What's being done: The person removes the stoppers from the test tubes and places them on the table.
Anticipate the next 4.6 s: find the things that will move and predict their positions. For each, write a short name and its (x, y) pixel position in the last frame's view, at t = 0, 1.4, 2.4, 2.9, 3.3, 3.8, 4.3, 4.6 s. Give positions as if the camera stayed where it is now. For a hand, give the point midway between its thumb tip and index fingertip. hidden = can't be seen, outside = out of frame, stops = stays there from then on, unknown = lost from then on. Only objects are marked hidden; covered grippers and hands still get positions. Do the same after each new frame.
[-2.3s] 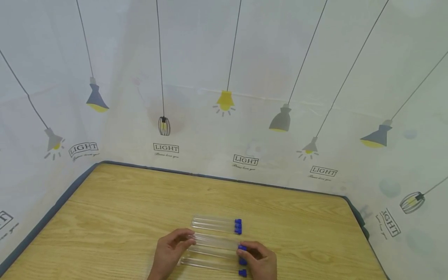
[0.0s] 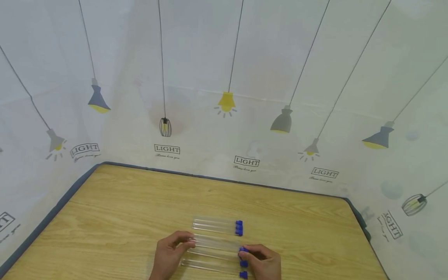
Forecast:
clear test tube: (214, 244) (185, 223) (204, 232) (209, 234) (212, 235) stops
blue stopper: (242, 250) (270, 245) (245, 239) stops
left hand: (196, 235) (171, 222) (186, 223) (188, 225) (190, 225) (192, 226) (191, 223) (190, 222)
right hand: (242, 244) (265, 238) (245, 230) stops

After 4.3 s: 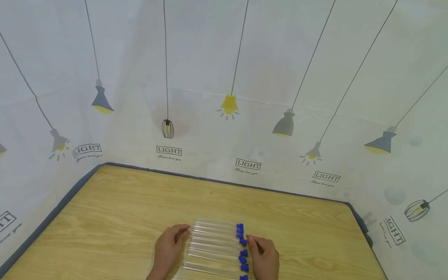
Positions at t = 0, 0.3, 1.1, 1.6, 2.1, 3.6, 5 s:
blue stopper: (240, 236) (240, 236) (240, 236) (240, 236) (241, 236) (248, 233) (246, 243)

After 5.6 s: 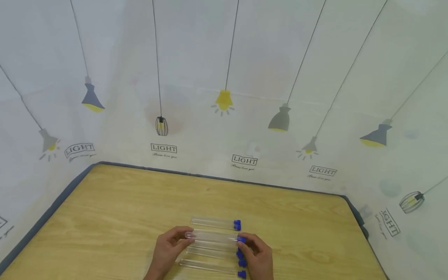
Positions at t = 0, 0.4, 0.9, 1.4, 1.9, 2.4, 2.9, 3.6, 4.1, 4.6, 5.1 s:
clear test tube: (213, 237) (213, 238) (213, 238) (210, 240) (209, 241) (212, 240) (211, 242) (210, 241) (209, 241) (197, 221) (202, 227)
blue stopper: (242, 240) (242, 239) (242, 239) (238, 246) (237, 249) (239, 243) (239, 246) (238, 247) (237, 247) (253, 238) (250, 234)
left hand: (195, 230) (196, 233) (195, 233) (192, 230) (192, 230) (194, 232) (193, 232) (192, 230) (193, 231) (182, 222) (184, 220)
right hand: (239, 233) (239, 232) (239, 233) (236, 240) (235, 242) (238, 237) (237, 239) (236, 241) (235, 240) (248, 232) (249, 228)

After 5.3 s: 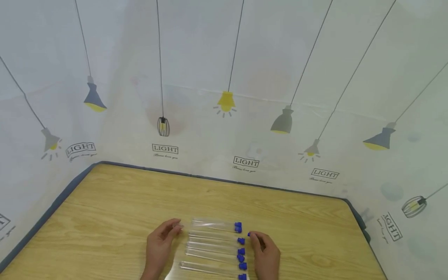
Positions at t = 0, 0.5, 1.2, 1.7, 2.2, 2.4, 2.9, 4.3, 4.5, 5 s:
clear test tube: (204, 229) (207, 229) (212, 230) stops
blue stopper: (251, 234) (246, 235) (244, 234) (243, 235) stops
left hand: (184, 220) (187, 220) (192, 221) (193, 222) (193, 222) (192, 220) (193, 219) (194, 218) (194, 218) (195, 223)

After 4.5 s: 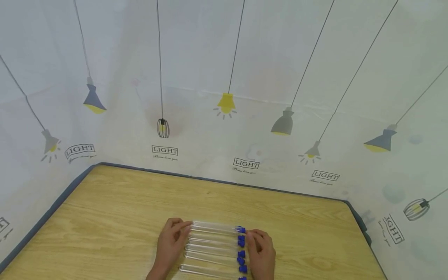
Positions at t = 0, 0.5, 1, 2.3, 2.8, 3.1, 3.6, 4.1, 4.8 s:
clear test tube: (215, 227) (218, 229) (218, 234) (216, 237) (216, 237) (216, 237) (214, 238) (214, 239) (206, 231)
blue stopper: (242, 230) (246, 230) (245, 236) (244, 239) (244, 240) (243, 240) (241, 243) (241, 245) (251, 239)
left hand: (194, 220) (194, 225) (195, 227) (198, 231) (197, 231) (197, 231) (194, 228) (195, 229) (185, 223)
right hand: (246, 227) (249, 229) (248, 233) (241, 234) (241, 233) (242, 233) (240, 237) (241, 238) (252, 232)

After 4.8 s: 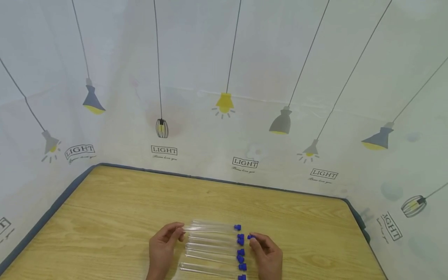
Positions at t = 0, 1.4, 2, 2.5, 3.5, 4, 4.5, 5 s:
blue stopper: (251, 237) (242, 227) (240, 227) stops
left hand: (185, 222) (190, 216) (192, 216) (194, 216) stops
right hand: (251, 231) (241, 221) stops

